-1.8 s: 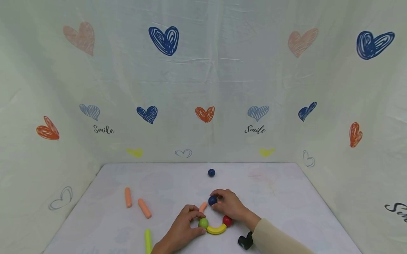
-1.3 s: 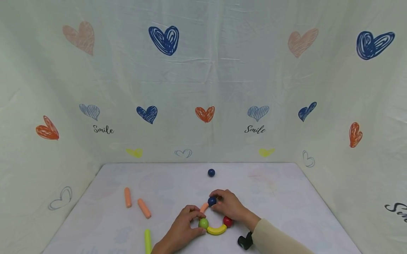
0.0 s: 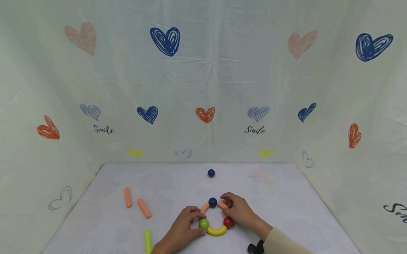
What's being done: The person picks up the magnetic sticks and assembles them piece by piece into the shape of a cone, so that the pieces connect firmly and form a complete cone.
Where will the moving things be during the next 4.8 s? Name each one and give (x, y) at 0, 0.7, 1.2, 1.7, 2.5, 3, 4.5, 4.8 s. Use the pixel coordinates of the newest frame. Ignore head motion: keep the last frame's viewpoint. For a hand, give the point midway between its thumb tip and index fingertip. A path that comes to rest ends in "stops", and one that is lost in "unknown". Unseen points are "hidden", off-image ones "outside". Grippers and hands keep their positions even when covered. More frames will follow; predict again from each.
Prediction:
left hand: (206, 228) (203, 224) (202, 222) (202, 222) (195, 215) (199, 215) (201, 229) (201, 229)
right hand: (219, 207) (221, 209) (221, 215) (219, 215) (223, 217) (220, 208) (219, 219) (219, 219)

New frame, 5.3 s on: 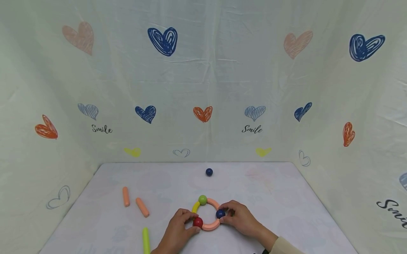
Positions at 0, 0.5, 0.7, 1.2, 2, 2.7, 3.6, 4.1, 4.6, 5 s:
lime green straight magnetic stick: (146, 241) (146, 241) (146, 241) (147, 243) (147, 237) (147, 232) (144, 224) (150, 220) (166, 208) (184, 197)
left hand: (198, 226) (189, 217) (168, 205) (147, 224) (146, 234) (147, 231) (142, 222) (148, 222) (164, 210) (182, 200)

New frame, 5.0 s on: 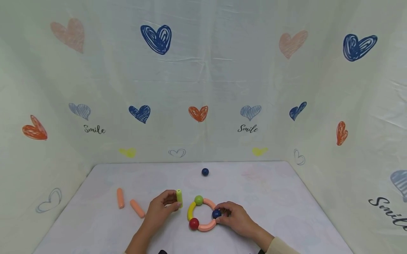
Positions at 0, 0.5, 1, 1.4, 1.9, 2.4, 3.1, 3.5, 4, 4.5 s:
lime green straight magnetic stick: (179, 198) (196, 188) (199, 190) stops
peach straight magnetic stick: (137, 208) (137, 208) (137, 208) (137, 208) (137, 208) (139, 208) (141, 208) (147, 203) (148, 205) (151, 204)
left hand: (178, 201) (193, 190) (197, 192) (198, 196) (195, 196) (152, 198) (139, 200) (143, 201) (145, 208) (144, 205)

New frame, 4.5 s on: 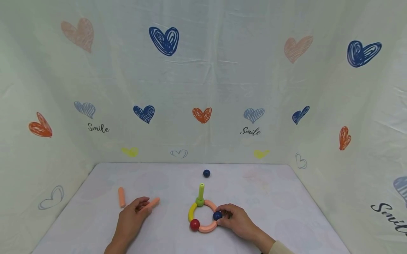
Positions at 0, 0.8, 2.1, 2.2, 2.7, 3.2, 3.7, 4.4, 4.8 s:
lime green straight magnetic stick: (201, 192) (201, 192) (201, 192) (201, 192) (203, 191) (205, 193) (210, 196) stops
peach straight magnetic stick: (153, 204) (156, 199) (191, 212) (191, 212) (191, 213) (187, 211) (186, 203) (188, 197) (189, 197)
left hand: (146, 205) (152, 201) (190, 214) (191, 214) (192, 219) (187, 220) (183, 215) (184, 210) (188, 218)
right hand: (214, 220) (213, 219) (212, 222) (212, 221) (212, 222) (210, 228) (206, 234) (212, 207) (209, 208)

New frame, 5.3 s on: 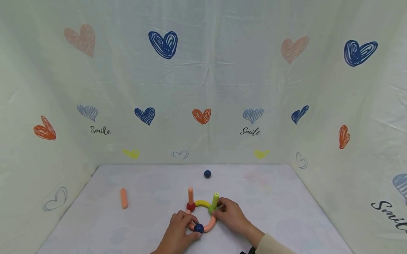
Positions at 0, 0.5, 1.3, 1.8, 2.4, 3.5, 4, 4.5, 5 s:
peach straight magnetic stick: (124, 198) (124, 198) (124, 198) (123, 197) (134, 194) (135, 193) (137, 193) (150, 196) (171, 204)
left hand: (198, 233) (191, 228) (127, 192) (119, 193) (128, 196) (130, 194) (132, 195) (146, 197) (169, 205)

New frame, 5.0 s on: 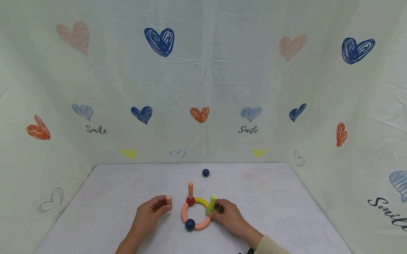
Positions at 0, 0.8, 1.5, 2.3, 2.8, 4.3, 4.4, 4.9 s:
lime green straight magnetic stick: (212, 202) (212, 202) (212, 205) (210, 211) stops
peach straight magnetic stick: (169, 203) (192, 213) (188, 215) (184, 214) stops
left hand: (167, 204) (191, 219) (188, 224) stops
right hand: (207, 213) (208, 213) (207, 216) (207, 223) (211, 204) (202, 174) stops

